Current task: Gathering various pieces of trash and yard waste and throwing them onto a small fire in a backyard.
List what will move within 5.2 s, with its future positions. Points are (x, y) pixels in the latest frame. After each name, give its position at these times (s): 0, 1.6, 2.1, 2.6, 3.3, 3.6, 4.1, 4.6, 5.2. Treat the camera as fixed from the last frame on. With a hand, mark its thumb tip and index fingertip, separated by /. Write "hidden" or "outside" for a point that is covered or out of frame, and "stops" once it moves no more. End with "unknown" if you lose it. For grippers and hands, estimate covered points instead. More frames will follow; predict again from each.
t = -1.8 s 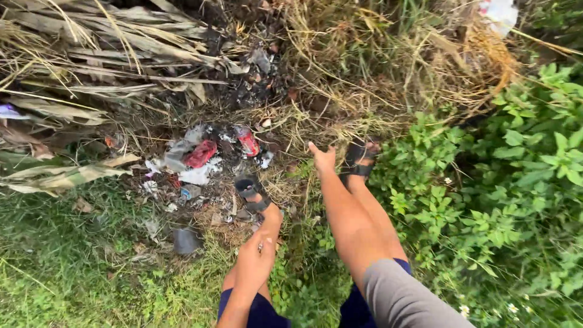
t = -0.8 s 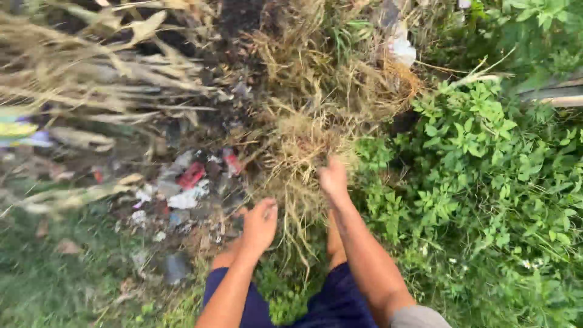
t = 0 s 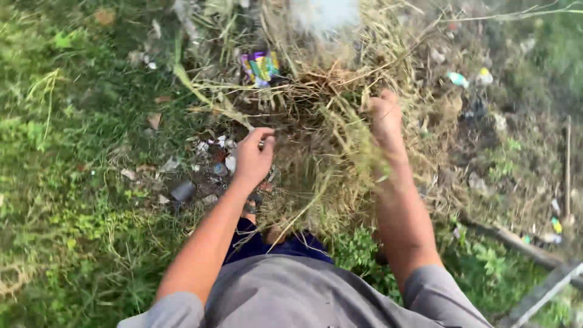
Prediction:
clump of dry weeds with soil: hidden hidden (424, 94) (388, 86) (380, 151) stops
red lighter: (262, 142) (86, 150) (98, 116) (122, 126) (133, 125) (150, 121) (127, 142) (80, 168) (7, 191)
left hand: (272, 138)/(273, 131) (96, 141)/(94, 136) (111, 111)/(111, 108) (133, 120)/(132, 118) (142, 124)/(142, 123) (158, 119)/(160, 117) (134, 143)/(138, 140) (90, 168)/(95, 161) (22, 185)/(32, 178)

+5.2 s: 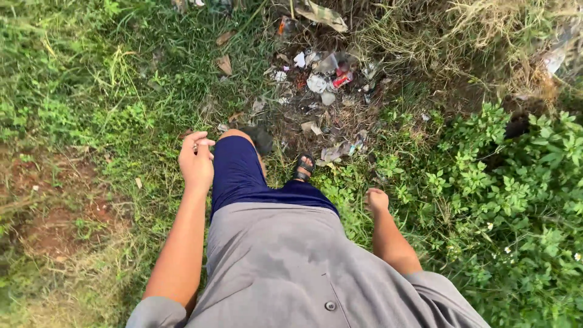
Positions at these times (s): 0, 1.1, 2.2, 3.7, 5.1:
red lighter: (195, 149) (171, 92) (246, 87) (251, 84) hidden
bunch of dead leaves and scraps: (244, 118) (244, 118) (247, 116) (253, 128) (248, 138)
left hand: (203, 140)/(206, 132) (175, 96)/(183, 97) (248, 90)/(252, 91) (254, 88)/(257, 89) (230, 81)/(232, 83)
right hand: (370, 190)/(368, 187) (215, 213)/(222, 212) (257, 117)/(264, 121) (261, 130)/(266, 131) (250, 141)/(252, 145)

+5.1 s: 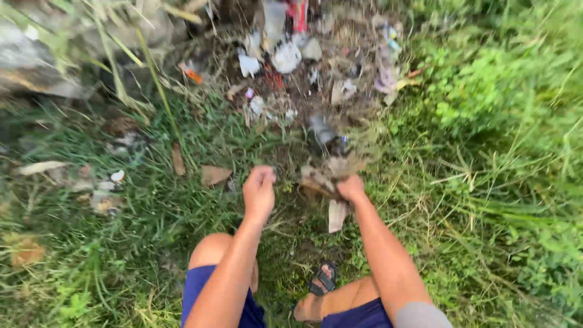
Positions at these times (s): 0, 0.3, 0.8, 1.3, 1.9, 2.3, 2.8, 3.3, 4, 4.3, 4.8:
red lighter: hidden hidden outside outside outside (132, 239) (260, 215) (203, 226) (60, 254) outside outside
bunch of dead leaves and scraps: (332, 185) (324, 206) outside hidden hidden hidden hidden hidden hidden hidden hidden
black plastic pot: (323, 132) (323, 132) (323, 132) (323, 132) (323, 132) (323, 132) (326, 128) (310, 84) hidden hidden hidden
left hand: (270, 175)/(272, 173) (211, 260)/(214, 253) outside/(47, 313) outside/(1, 293) outside (147, 226)/(152, 217) (265, 209)/(265, 206) (230, 235)/(230, 231) (68, 245)/(74, 241) outside outside
right hand: (340, 184)/(344, 183) (338, 204)/(341, 199) outside unknown

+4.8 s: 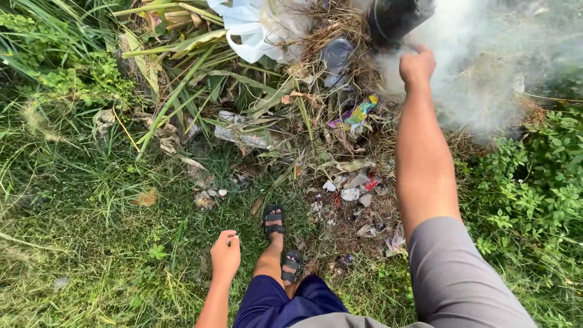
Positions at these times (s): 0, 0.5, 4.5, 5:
red lighter: (229, 241) (278, 231) hidden hidden
left hand: (235, 237)/(233, 232) (258, 214)/(261, 200) (184, 256)/(175, 250) (184, 255)/(174, 249)
right hand: (409, 57)/(416, 46) (288, 251)/(284, 223) unknown

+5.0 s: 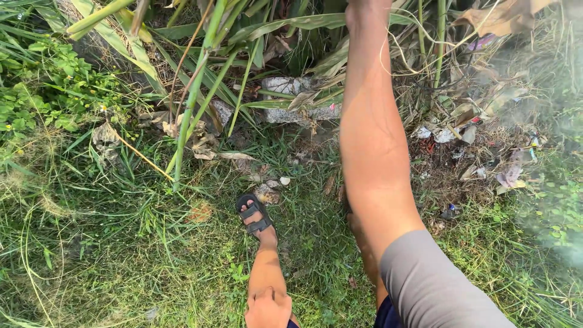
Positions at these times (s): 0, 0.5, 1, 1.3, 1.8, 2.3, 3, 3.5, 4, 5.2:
red lighter: hidden outside (400, 260) outside outside outside outside outside outside outside
left hand: (287, 298)/(269, 288) (268, 315)/(252, 303) outside outside outside outside outside outside outside outside

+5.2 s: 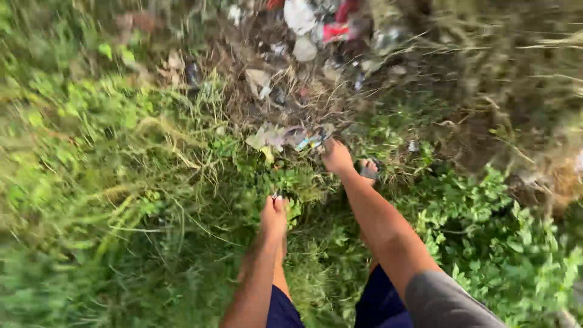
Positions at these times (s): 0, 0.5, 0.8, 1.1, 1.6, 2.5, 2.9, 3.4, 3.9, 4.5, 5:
red lighter: (276, 196) (305, 189) (309, 184) (319, 182) (318, 180) (325, 172) (268, 190) (180, 218) (52, 259) hidden hidden
bunch of plastic wrappers: (282, 138) (280, 142) (296, 119) (326, 110) (286, 69) (312, 21) (315, 8) (332, 61) hidden hidden hidden
crushed red can: (336, 32) hidden hidden hidden hidden hidden hidden (319, 92) (312, 120) stops
left hand: (280, 199)/(279, 202) (307, 190)/(303, 187) (310, 186)/(307, 186) (321, 185)/(318, 186) (318, 182)/(316, 183) (327, 173)/(324, 175) (329, 186)/(325, 187) unknown
right hand: (325, 153)/(328, 146) (269, 154)/(272, 137) (309, 120)/(307, 112) (337, 109)/(344, 82) (301, 75)/(295, 56) (334, 17)/(340, 13) (340, 17)/outside (366, 64)/(361, 38) unknown

